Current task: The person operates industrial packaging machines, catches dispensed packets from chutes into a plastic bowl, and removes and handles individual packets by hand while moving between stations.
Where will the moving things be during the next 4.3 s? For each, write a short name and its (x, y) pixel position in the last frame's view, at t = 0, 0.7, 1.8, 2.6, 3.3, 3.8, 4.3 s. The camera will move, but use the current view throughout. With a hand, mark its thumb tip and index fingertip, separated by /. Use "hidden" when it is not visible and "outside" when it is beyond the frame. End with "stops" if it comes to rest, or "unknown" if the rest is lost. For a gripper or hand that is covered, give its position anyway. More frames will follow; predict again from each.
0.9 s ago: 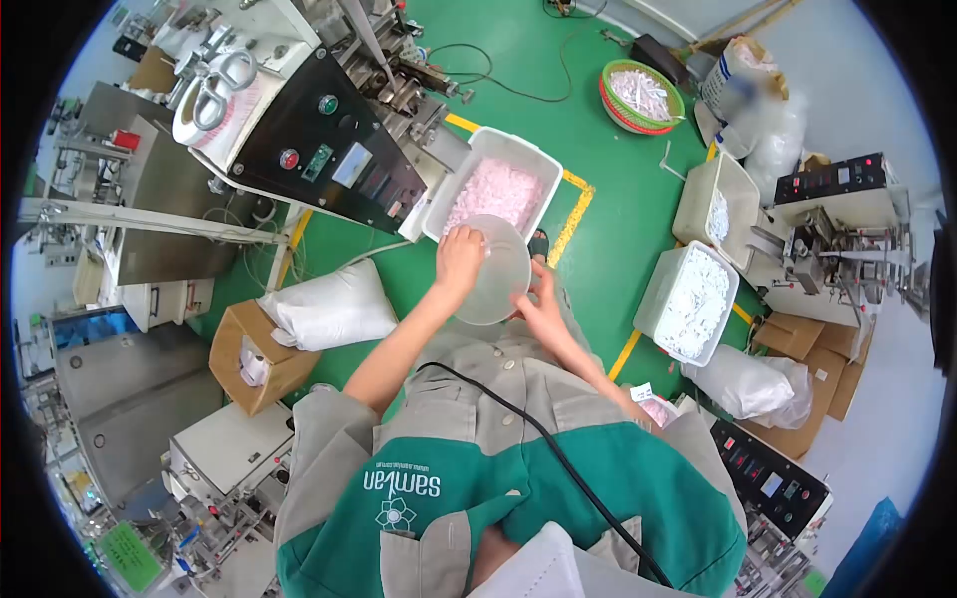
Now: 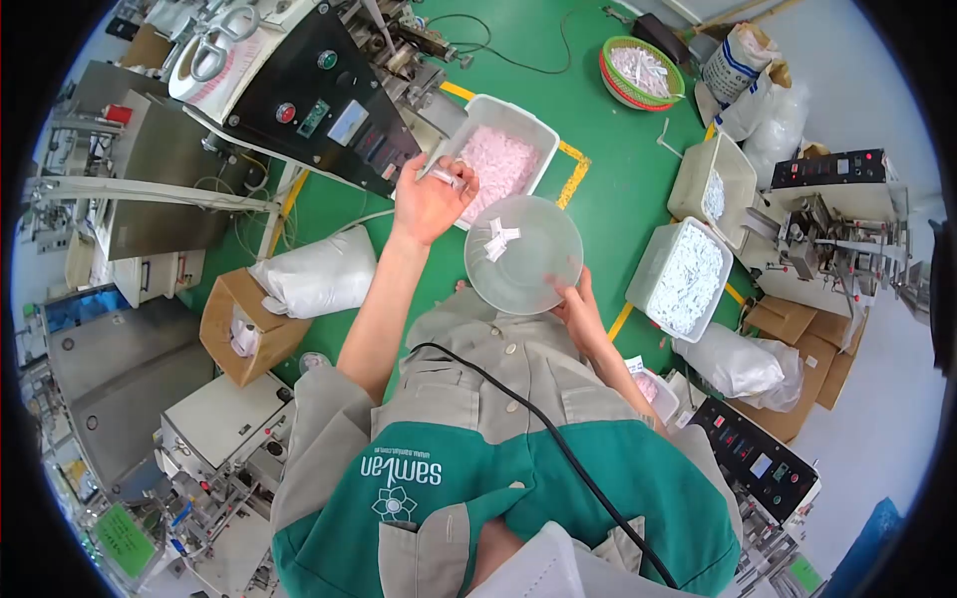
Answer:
translucent plastic bowl: (523, 254) (502, 251) (304, 426) (310, 335) (519, 165) (610, 79) (662, 31)
left hand: (424, 156)/(444, 167) (427, 214)/(440, 210) (295, 424)/(308, 442) (303, 346)/(305, 347) (519, 183)/(516, 181) (598, 83)/(588, 85) outside
right hand: (561, 284)/(568, 262) (541, 285)/(549, 252) (439, 301)/(449, 287) (501, 262)/(506, 256) (696, 288)/(690, 293) (692, 154)/(685, 162) (678, 39)/(671, 44)

